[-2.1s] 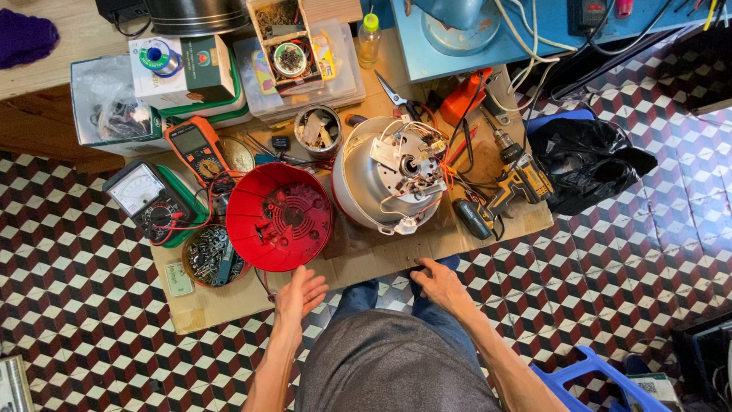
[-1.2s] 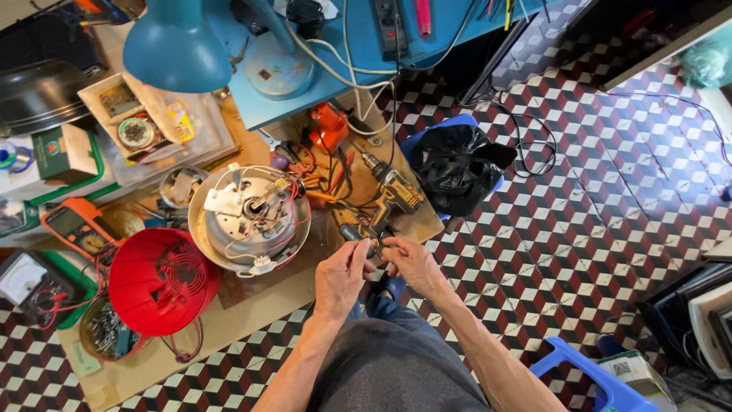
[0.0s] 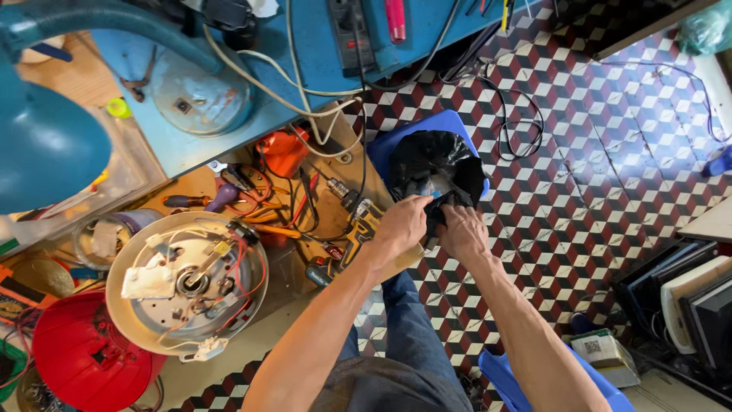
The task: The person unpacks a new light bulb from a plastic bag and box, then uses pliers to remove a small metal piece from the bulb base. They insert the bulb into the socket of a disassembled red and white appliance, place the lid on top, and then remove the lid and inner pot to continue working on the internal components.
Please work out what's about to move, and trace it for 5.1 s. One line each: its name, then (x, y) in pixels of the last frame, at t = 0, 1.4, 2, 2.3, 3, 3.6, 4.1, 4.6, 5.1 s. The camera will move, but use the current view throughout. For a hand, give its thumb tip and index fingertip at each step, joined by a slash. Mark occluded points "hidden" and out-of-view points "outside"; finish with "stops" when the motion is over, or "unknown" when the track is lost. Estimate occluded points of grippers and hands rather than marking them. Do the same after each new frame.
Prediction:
black plastic bag: (437, 174) (454, 188) (434, 187) stops
small white and blue box: hidden (434, 180) (474, 202) (432, 219) (436, 222) (413, 280) (352, 316) (302, 330) (277, 304)
clear plastic bag of parts: (433, 187) (433, 187) (433, 187) (445, 198) (472, 201) (486, 237) (377, 255) (305, 271) (306, 254)
left hand: (422, 211)/(428, 199) (408, 177)/(412, 157) (447, 202)/(445, 200) (437, 216)/(425, 211) (441, 225)/(422, 210) (405, 247)/(412, 246) (345, 283)/(351, 262) (293, 302)/(288, 273) (243, 292)/(267, 275)
right hand: (438, 229)/(446, 205) (438, 193)/(441, 168) (482, 193)/(473, 187) (457, 203)/(454, 200) (493, 203)/(485, 195) (498, 218)/(475, 207) (400, 208)/(367, 223) (331, 248)/(317, 244) (328, 238)/(306, 248)

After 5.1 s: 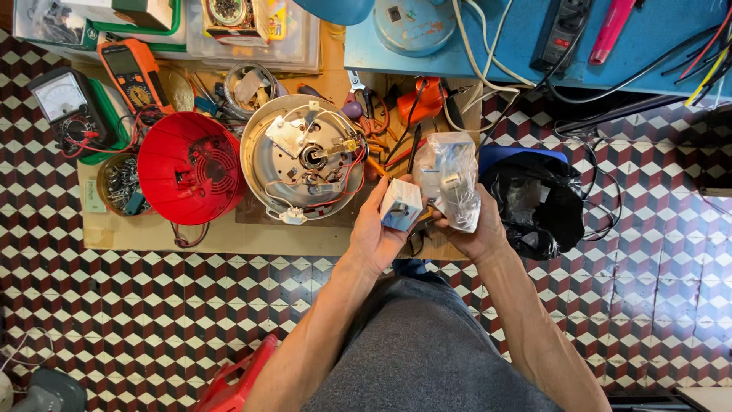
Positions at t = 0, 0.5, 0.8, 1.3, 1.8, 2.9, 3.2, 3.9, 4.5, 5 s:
black plastic bag: (534, 206) (534, 206) (534, 206) (543, 211) (573, 205) (551, 200) (559, 197) stops
small white and blue box: (400, 206) (464, 222) (482, 233) (508, 250) (531, 264) (490, 264) (502, 268) (503, 276) (496, 281) (492, 274)
small white and blue box: hidden hidden hidden hidden (557, 236) (513, 238) (523, 241) (526, 249) (517, 253) (511, 239)
clear plastic bag of parts: (448, 180) (526, 271) (617, 280) (623, 267) (645, 258) (595, 196) (595, 196) (590, 208) (573, 208) (567, 175)
left hand: (380, 179)/(406, 177) (483, 187)/(478, 207) (557, 228)/(560, 231) (592, 203)/(584, 195) (563, 244)/(539, 233) (511, 234)/(500, 231) (523, 235)/(511, 234) (528, 245)/(514, 243) (518, 248)/(505, 248) (507, 242)/(494, 234)
right hand: (471, 178)/(443, 177) (550, 276)/(530, 267) (637, 299)/(621, 292) (627, 272)/(620, 270) (643, 262)/(642, 270) (497, 225)/(496, 217) (539, 213)/(550, 207) (570, 232)/(565, 236) (567, 230)/(559, 238) (555, 192)/(570, 209)

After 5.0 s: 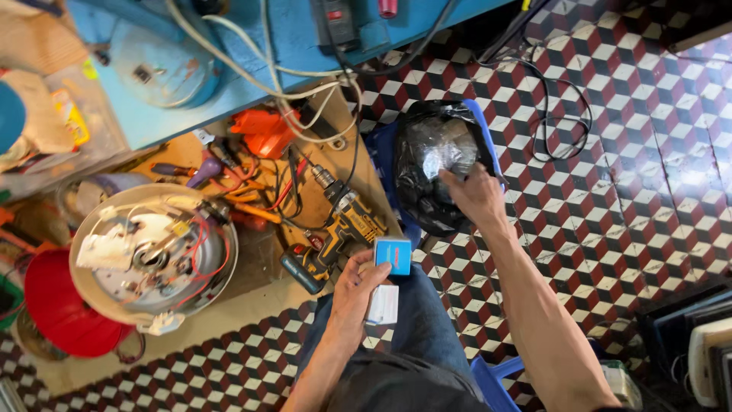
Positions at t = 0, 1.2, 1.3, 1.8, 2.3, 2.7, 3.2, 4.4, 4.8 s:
small white and blue box: (383, 304) outside outside outside (26, 233) (44, 237) (43, 239) (381, 192) (74, 178)
small white and blue box: (392, 257) (67, 326) (64, 315) (26, 276) (57, 240) (61, 239) (58, 242) (99, 243) (66, 249)
left hand: (383, 267)/(379, 255) (39, 328)/(60, 316) (36, 321)/(59, 308) (7, 299)/(22, 253) (69, 259)/(39, 227) (75, 253)/(39, 228) (72, 255)/(39, 231) (80, 270)/(102, 219) (40, 268)/(81, 233)
right hand: (442, 173)/(471, 180) (80, 343)/(69, 329) (76, 340)/(68, 320) (68, 281)/(87, 245) (115, 239)/(107, 189) (132, 242)/(121, 194) (128, 244)/(123, 196) (402, 184)/(432, 175) (146, 182)/(134, 138)

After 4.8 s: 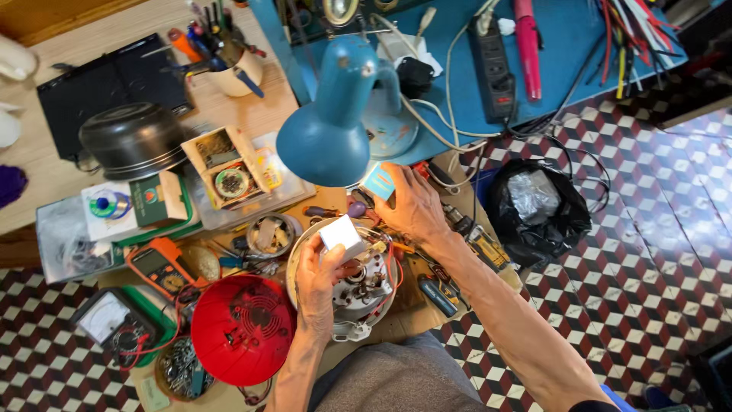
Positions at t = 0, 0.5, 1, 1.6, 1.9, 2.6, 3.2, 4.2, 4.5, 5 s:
small white and blue box: (380, 183) (346, 168) stops
small white and blue box: (342, 238) (313, 255) (317, 268) (307, 278) (305, 282) (306, 279) (298, 278) (303, 270) (302, 273) (292, 286)
left hand: (339, 247)/(339, 230) (332, 269)/(311, 241) (336, 285)/(317, 255) (334, 288)/(309, 258) (328, 295)/(303, 261) (328, 291)/(302, 264) (328, 288)/(303, 262) (325, 281)/(299, 258) (326, 282)/(300, 259) (322, 291)/(297, 263)
right hand: (379, 196)/(386, 164) (359, 228)/(362, 205) (361, 246)/(353, 237) (343, 272)/(341, 243) (330, 281)/(334, 245) (355, 250)/(334, 229) (341, 279)/(326, 273) (328, 280)/(331, 272) (332, 273)/(323, 261) (329, 280)/(316, 256)

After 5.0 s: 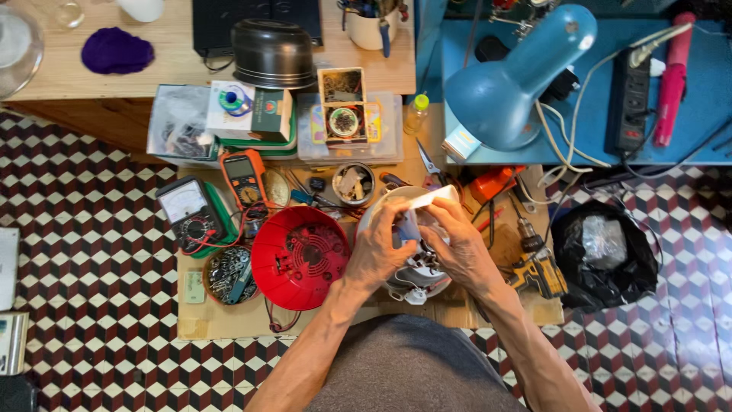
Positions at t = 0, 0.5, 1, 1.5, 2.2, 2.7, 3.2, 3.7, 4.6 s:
small white and blue box: (412, 217) (393, 216) (312, 178) (293, 118) (309, 114) stops
round metal cylindrical part: hidden hidden (395, 186) (410, 210) (444, 203) (442, 202) (441, 202) (442, 203) (436, 200)
left hand: (413, 241)/(403, 205) (388, 245)/(378, 210) (310, 199)/(282, 177) (307, 126)/(275, 127) (450, 217)/(441, 186) (451, 213)/(438, 190) (453, 213)/(436, 190) (453, 214)/(436, 189) (444, 214)/(432, 188)
right hand: (426, 232)/(424, 206) (399, 234)/(405, 213) (394, 199)/(404, 174) (412, 217)/(414, 196) (465, 204)/(443, 196) (462, 200)/(442, 194) (461, 199)/(440, 196) (462, 200)/(446, 198) (456, 200)/(437, 196)

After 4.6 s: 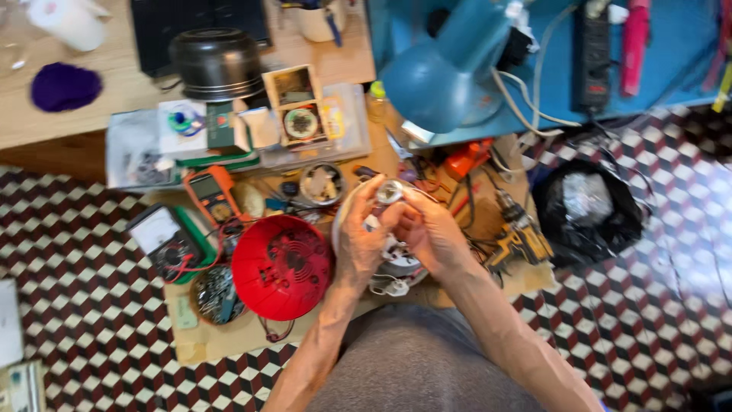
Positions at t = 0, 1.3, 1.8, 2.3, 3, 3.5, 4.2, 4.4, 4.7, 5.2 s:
round metal cylindrical part: (389, 192) (393, 309) (407, 318) (417, 272) (348, 262) (340, 248) (363, 192) (362, 190) (361, 191) (370, 183)
orange-handled pliers: hidden hidden (442, 210) hidden hidden (464, 200) (428, 277) (446, 229) (431, 234) (425, 226)
left hand: (397, 206)/(381, 181) (392, 302)/(372, 290) (408, 312)/(391, 304) (420, 267)/(404, 254) (348, 256)/(340, 245) (340, 243)/(339, 230) (343, 187)/(358, 175) (341, 188)/(356, 175) (341, 187)/(357, 178) (350, 180)/(363, 174)
right hand: (409, 188)/(391, 187) (435, 182)/(433, 177) (434, 178)/(436, 159) (444, 201)/(438, 179) (435, 201)/(429, 194) (473, 209)/(477, 205) (442, 247)/(418, 274) (449, 232)/(427, 255) (418, 248)/(411, 233) (414, 237)/(401, 250)

